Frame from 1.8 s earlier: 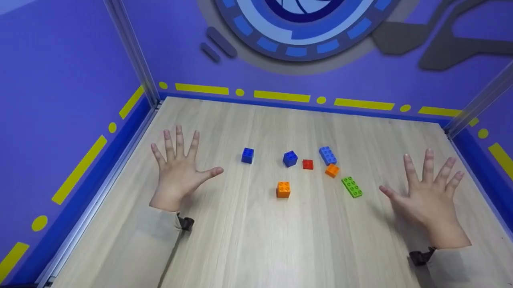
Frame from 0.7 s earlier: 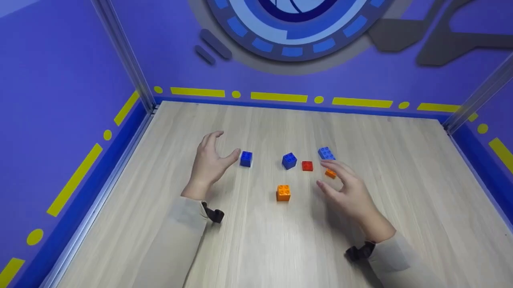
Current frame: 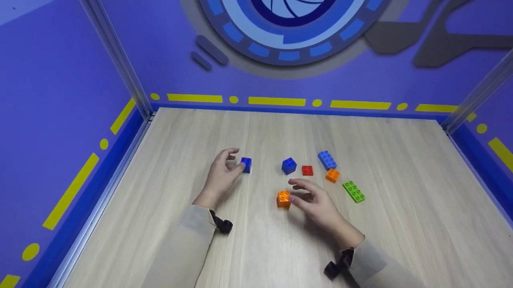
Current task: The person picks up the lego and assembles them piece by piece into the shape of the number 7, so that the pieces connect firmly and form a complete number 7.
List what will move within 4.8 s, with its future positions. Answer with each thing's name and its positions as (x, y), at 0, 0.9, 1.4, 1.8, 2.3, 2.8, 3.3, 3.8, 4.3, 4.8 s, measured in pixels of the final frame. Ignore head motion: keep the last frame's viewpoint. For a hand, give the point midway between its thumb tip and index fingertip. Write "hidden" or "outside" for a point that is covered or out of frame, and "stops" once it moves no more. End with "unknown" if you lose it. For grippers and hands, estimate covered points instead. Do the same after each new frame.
dark blue square lego brick: (246, 165) (246, 166) (248, 167) (257, 169) (267, 177) (276, 187) (284, 195) stops
left hand: (244, 159) (246, 168) (249, 169) (257, 171) (267, 178) (277, 189) (285, 196) (286, 198) (289, 196) (290, 196)
right hand: (292, 192) (287, 202) stops

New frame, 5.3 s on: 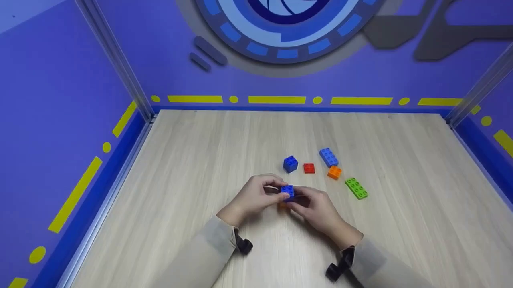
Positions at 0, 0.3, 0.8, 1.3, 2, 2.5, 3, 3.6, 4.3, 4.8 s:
dark blue square lego brick: (290, 164) (290, 164) (290, 164) (291, 164) (291, 163) (287, 161) (284, 164) (284, 175) (288, 186) (288, 186)
left hand: (292, 194) (291, 194) (292, 194) (291, 165) (294, 164) (290, 165) (286, 167) (287, 178) (290, 189) (294, 187)

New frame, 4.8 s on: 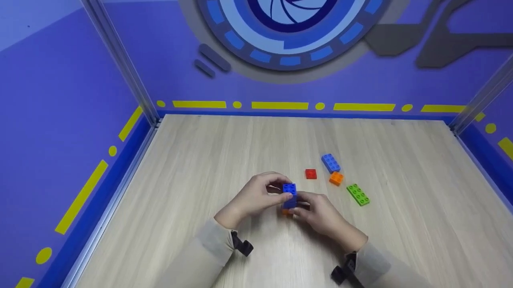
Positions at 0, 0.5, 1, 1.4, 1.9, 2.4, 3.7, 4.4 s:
lime green flat lego plate: (358, 194) (358, 194) (358, 194) (358, 194) (358, 194) (358, 194) (359, 190) (349, 180)
right hand: (289, 205) (289, 206) (289, 206) (291, 206) (317, 196) (353, 185) (365, 198) (354, 188)

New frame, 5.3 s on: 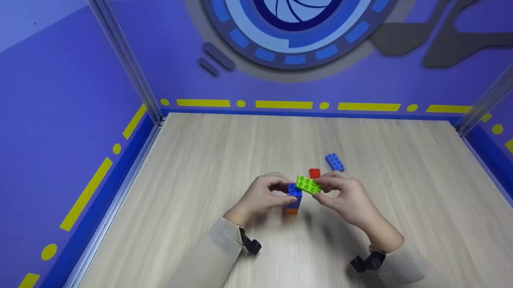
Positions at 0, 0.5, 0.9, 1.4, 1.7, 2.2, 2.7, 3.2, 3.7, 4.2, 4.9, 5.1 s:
lime green flat lego plate: (309, 186) (293, 184) (289, 187) stops
left hand: (298, 195) (298, 197) (298, 199) (296, 199) (296, 198) (295, 192) (296, 194) (295, 195) (292, 172) (305, 168) (315, 176) (315, 174)
right hand: (316, 192) (300, 191) (296, 190) (296, 190) (296, 190) (296, 191) (301, 192) stops

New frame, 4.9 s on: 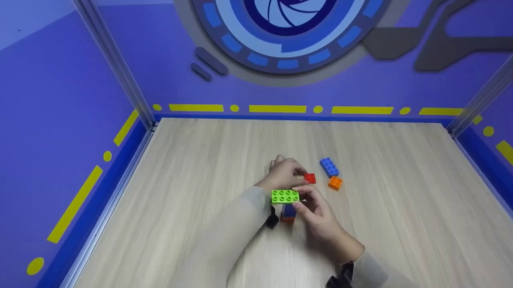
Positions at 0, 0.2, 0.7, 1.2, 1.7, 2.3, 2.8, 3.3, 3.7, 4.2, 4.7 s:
small red lego plate: (309, 178) (309, 177) (301, 169) (292, 169) (277, 171) (266, 181) (264, 186) (264, 192) stops
left hand: (310, 181) (310, 179) (302, 173) (293, 171) (279, 175) (269, 185) (267, 190) (271, 197) (275, 202) stops
right hand: (296, 200) (297, 200) (296, 200) (295, 199) (295, 199) (295, 199) (295, 199) (295, 199) (296, 199) (295, 199) (306, 191)

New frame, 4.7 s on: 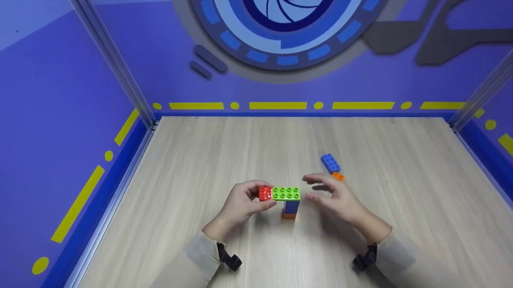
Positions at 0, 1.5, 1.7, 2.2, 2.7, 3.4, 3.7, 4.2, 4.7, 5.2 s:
light blue long lego brick: (330, 163) (330, 160) (330, 157) (319, 158) (301, 168) (281, 182) (277, 186) (272, 190) stops
right hand: (307, 187) (336, 165) (336, 163) (326, 164) (309, 173) (289, 187) (283, 191) (278, 193) stops

